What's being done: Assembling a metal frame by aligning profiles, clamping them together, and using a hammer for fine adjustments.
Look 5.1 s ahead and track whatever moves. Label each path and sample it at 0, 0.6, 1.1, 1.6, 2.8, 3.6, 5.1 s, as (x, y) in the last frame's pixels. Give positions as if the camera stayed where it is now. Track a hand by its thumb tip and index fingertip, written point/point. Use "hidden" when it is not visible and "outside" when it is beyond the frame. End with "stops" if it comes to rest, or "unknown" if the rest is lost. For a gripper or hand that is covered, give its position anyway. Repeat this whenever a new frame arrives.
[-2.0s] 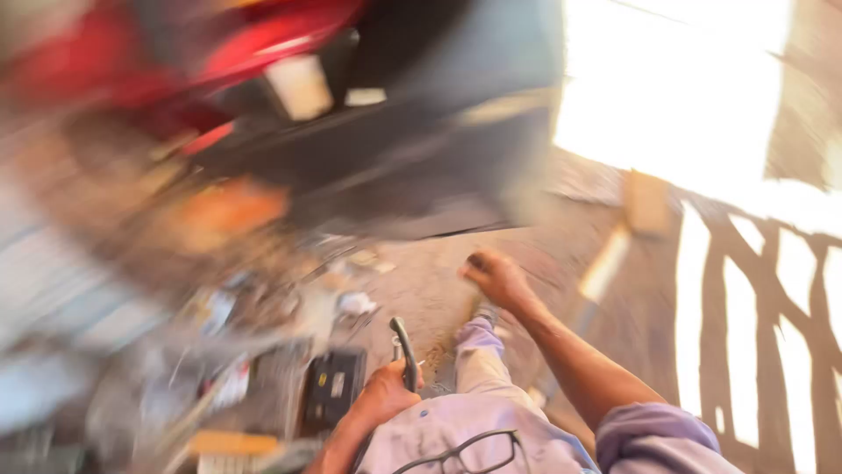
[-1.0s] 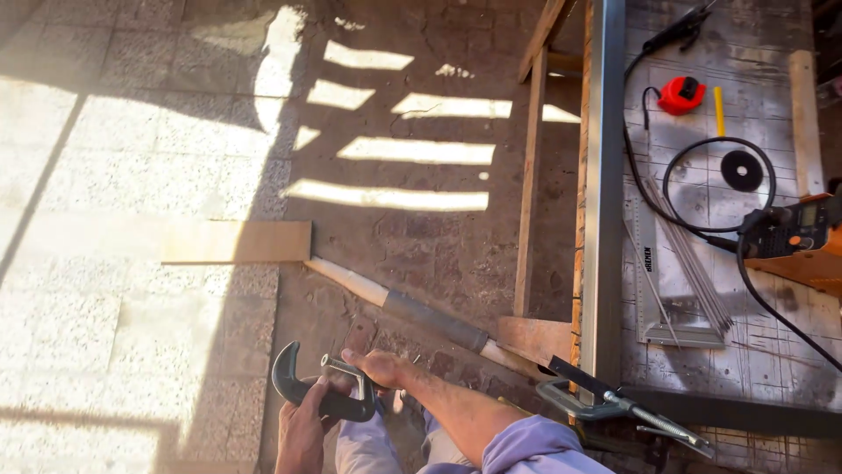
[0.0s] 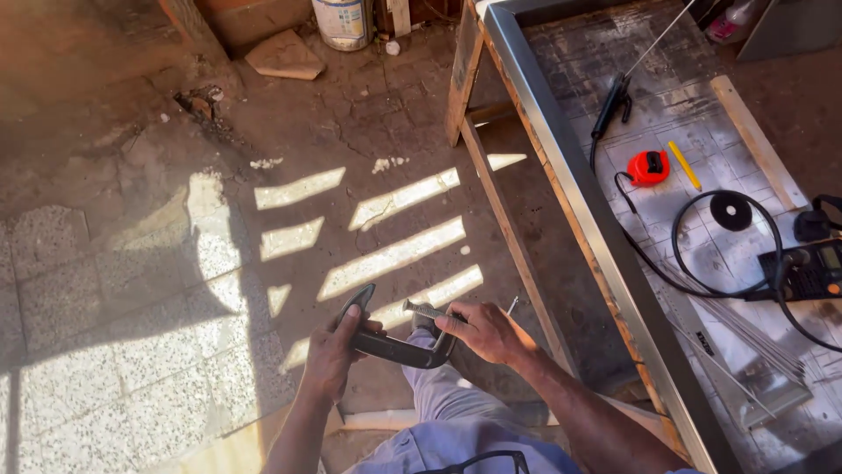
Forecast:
dark metal C-clamp: (399, 346) (429, 112) outside outside outside outside outside
left hand: (355, 313)/(367, 322) (417, 83)/(419, 107) outside/(431, 13) outside outside (568, 37)/(585, 21) outside
right hand: (436, 327)/(466, 338) (469, 118)/(479, 144) (461, 34)/(470, 58) outside (480, 22)/(516, 29) (490, 11)/(516, 19) outside/(521, 11)

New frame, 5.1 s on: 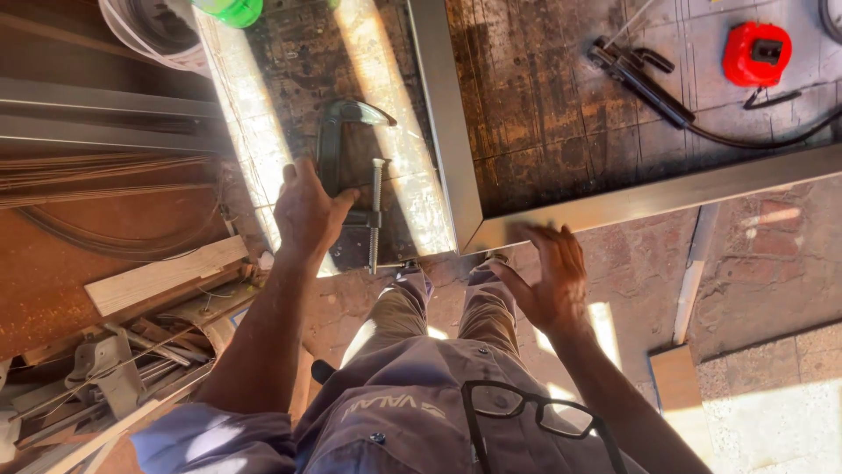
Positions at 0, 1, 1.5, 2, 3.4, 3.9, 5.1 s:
dark metal C-clamp: (337, 182) (375, 287) (512, 403) (525, 394) (503, 411) (503, 386) (495, 400)
left hand: (356, 189)/(317, 167) (363, 278)/(382, 285) (425, 339)/(450, 352) (436, 323)/(461, 332) (416, 313)/(444, 324) (419, 316)/(441, 320) (417, 321)/(441, 325)
right hand: (484, 264)/(518, 227) (480, 301)/(461, 306) (612, 360)/(592, 350) (629, 422)/(618, 396) (799, 422)/(643, 369) (726, 433)/(611, 388) (687, 411)/(605, 382)

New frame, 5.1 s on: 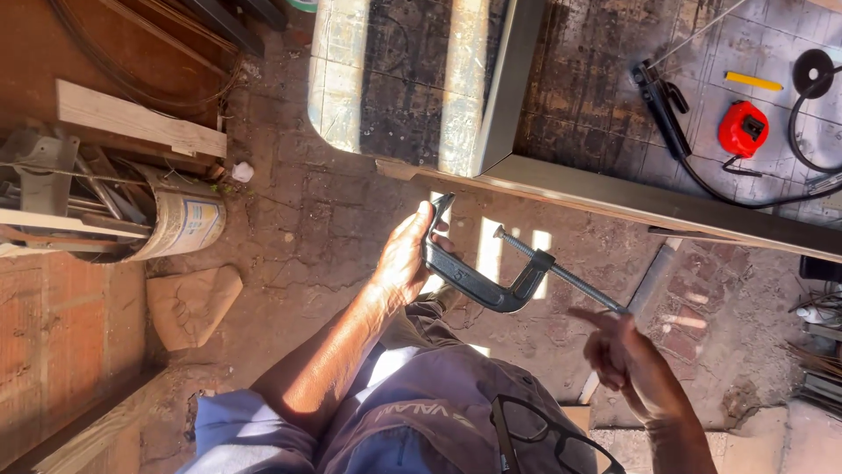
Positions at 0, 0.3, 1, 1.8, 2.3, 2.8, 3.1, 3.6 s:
dark metal C-clamp: (482, 282) (480, 276) (482, 227) (490, 212) (471, 282) (466, 271) (467, 270) (474, 273)
left hand: (426, 205)/(442, 223) (421, 207)/(436, 227) (458, 198)/(465, 197) (457, 184)/(460, 185) (434, 222)/(430, 242) (411, 215)/(414, 239) (409, 219)/(408, 244) (416, 221)/(408, 249)
right hand: (649, 322)/(571, 313) (640, 356)/(584, 362) (482, 228)/(495, 218) (495, 231)/(489, 187) (553, 325)/(536, 318) (566, 343)/(531, 295) (569, 314)/(538, 260) (588, 337)/(556, 288)

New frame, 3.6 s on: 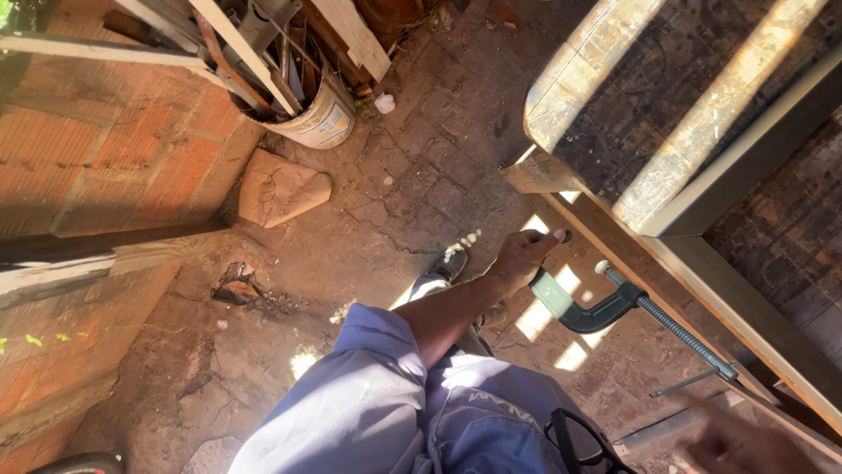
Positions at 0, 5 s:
dark metal C-clamp: (588, 313) (497, 299)
left hand: (559, 235)/(534, 254) (367, 109)/(366, 114)
right hand: (684, 441)/(672, 376) (501, 315)/(499, 314)

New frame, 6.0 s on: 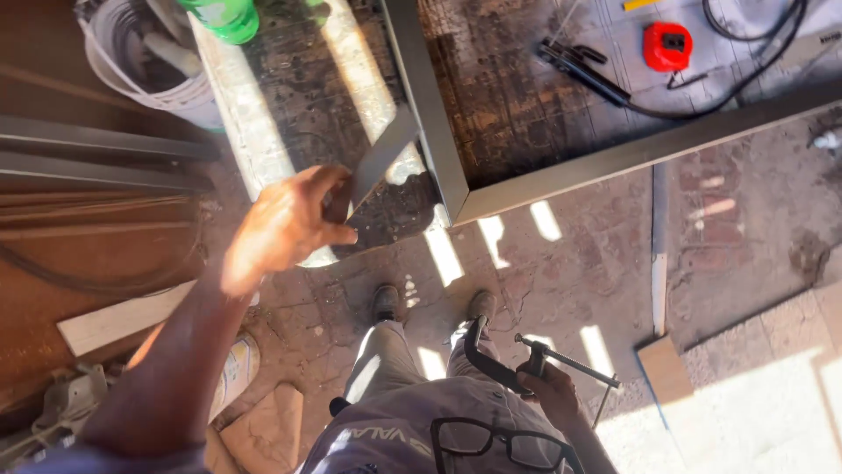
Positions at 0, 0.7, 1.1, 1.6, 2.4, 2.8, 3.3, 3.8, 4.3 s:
dark metal C-clamp: (507, 370) (502, 383) (500, 385) (504, 378) (501, 369) (510, 361) (510, 348) (497, 360) (500, 350)
flat rectangular tile strip: (379, 158) (458, 175) (457, 174) (458, 180) (441, 191) (439, 192) (432, 207) (416, 229) (428, 174)
left hand: (357, 231)/(356, 174) (424, 137)/(438, 142) (423, 134)/(443, 139) (415, 150)/(433, 152) (402, 187)/(424, 166) (395, 194)/(426, 155) (403, 214)/(419, 161) (398, 232)/(388, 229) (426, 213)/(430, 213)
right hand: (519, 373)/(517, 369) (512, 392)/(509, 390) (512, 395)/(508, 393) (515, 388)/(513, 385) (517, 376)/(513, 370) (525, 368)/(519, 366) (527, 356)/(522, 360) (515, 365)/(510, 366) (516, 353)/(515, 358)

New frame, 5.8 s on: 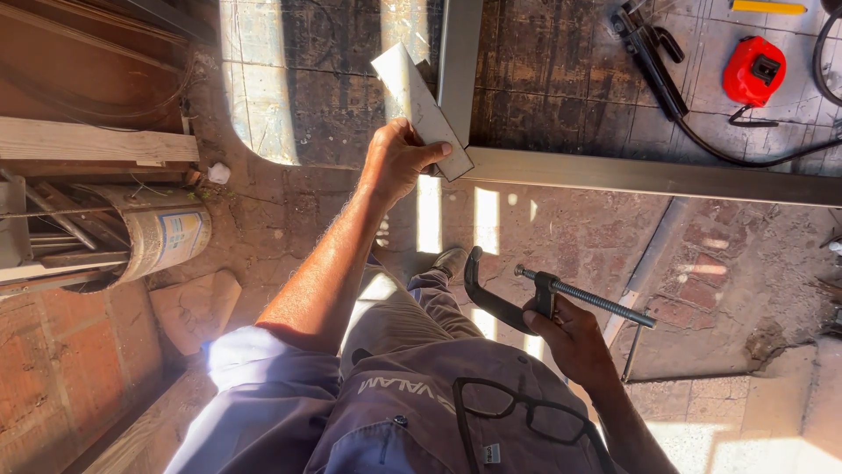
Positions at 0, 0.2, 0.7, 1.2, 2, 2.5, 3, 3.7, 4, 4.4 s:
dark metal C-clamp: (513, 309) (512, 297) (471, 238) (457, 215) (455, 197) (460, 199) (454, 200) (459, 199) stops
left hand: (445, 153)/(420, 153) (449, 155)/(428, 149) (452, 152)/(433, 147) (450, 151)/(432, 147) (446, 148)/(428, 149) (409, 153)/(425, 166) (421, 140)/(443, 149) (432, 161)/(451, 159) (454, 194)/(449, 164) (459, 176)/(460, 163)
right hand: (529, 315)/(525, 319) (533, 293)/(530, 296) (477, 227)/(494, 237) (459, 201)/(479, 212) (455, 191)/(469, 210) (454, 194)/(473, 214) (451, 198)/(469, 220) (453, 189)/(467, 214) (449, 194)/(466, 217) (443, 191)/(460, 214)

